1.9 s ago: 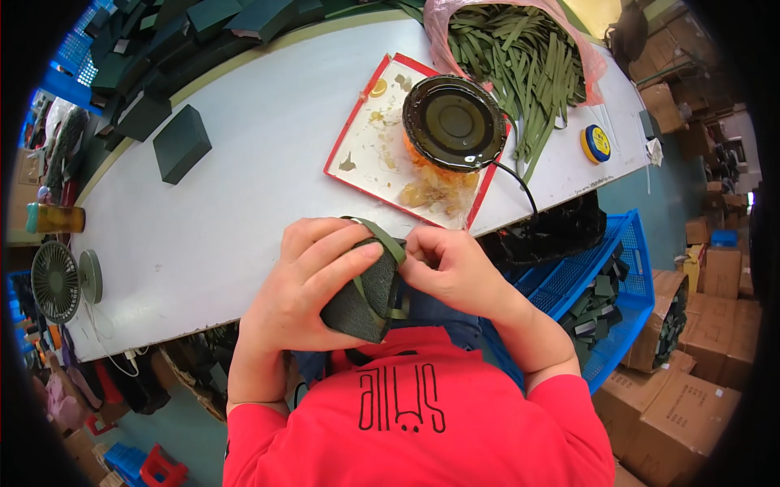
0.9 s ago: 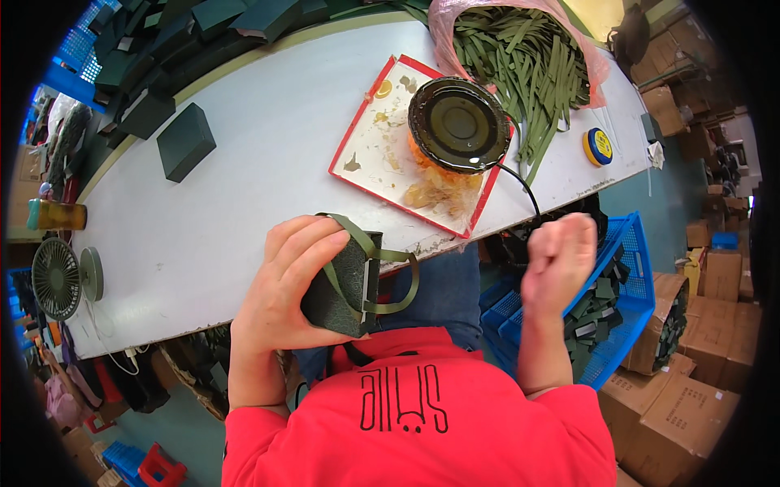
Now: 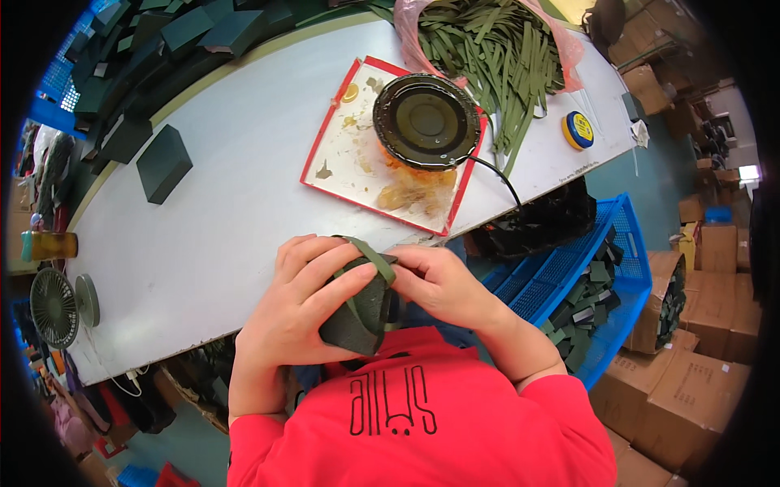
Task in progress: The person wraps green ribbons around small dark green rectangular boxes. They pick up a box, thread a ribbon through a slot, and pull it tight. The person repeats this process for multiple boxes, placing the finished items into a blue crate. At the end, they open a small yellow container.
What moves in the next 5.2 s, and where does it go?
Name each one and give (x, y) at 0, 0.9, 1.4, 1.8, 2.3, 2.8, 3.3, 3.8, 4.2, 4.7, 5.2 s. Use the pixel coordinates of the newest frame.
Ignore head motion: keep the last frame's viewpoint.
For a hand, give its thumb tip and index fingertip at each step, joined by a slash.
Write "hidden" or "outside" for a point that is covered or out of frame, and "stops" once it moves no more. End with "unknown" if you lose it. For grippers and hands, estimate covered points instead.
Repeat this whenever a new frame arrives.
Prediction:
dark green box with ribbon handles: (361, 304) (209, 269) (285, 289) (320, 284) (172, 277) (167, 300) stops
plain dark green box: (163, 163) (163, 163) (163, 163) (163, 163) (163, 163) (163, 163) (204, 174) (210, 178) stops
left hand: (364, 333)/(373, 269) (254, 300)/(208, 233) (328, 323)/(294, 238) (341, 313)/(334, 242) (201, 293)/(162, 251) (173, 197)/(152, 176) (219, 201)/(204, 171) (517, 286)/(527, 266) (518, 284)/(525, 276) (526, 299)/(532, 288) (521, 296)/(521, 296)
right hand: (386, 268)/(381, 269) (540, 183)/(530, 174) (380, 278)/(380, 273) (357, 270)/(362, 276) (545, 195)/(536, 214) (547, 183)/(542, 179) (563, 224)/(535, 236) (535, 265)/(512, 242) (537, 275)/(514, 254) (537, 294)/(517, 268) (497, 316)/(494, 286)

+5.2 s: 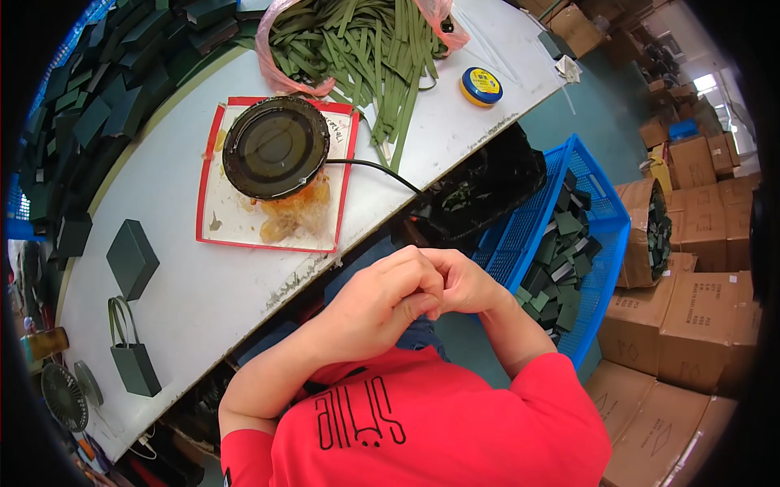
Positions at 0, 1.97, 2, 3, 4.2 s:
small yellow container: (478, 91) (396, 243) (394, 242) (395, 252) (398, 262)
blue lid with yellow label: (483, 84) (440, 226) (437, 225) (433, 208) (403, 262)
left hand: (428, 296)/(426, 298) (345, 207)/(407, 234) (345, 206)/(408, 235) (359, 213)/(414, 240) (365, 212)/(416, 239)
right hand: (416, 320)/(407, 288) (439, 231)/(430, 189) (434, 232)/(427, 192) (405, 234)/(419, 162) (394, 330)/(359, 259)

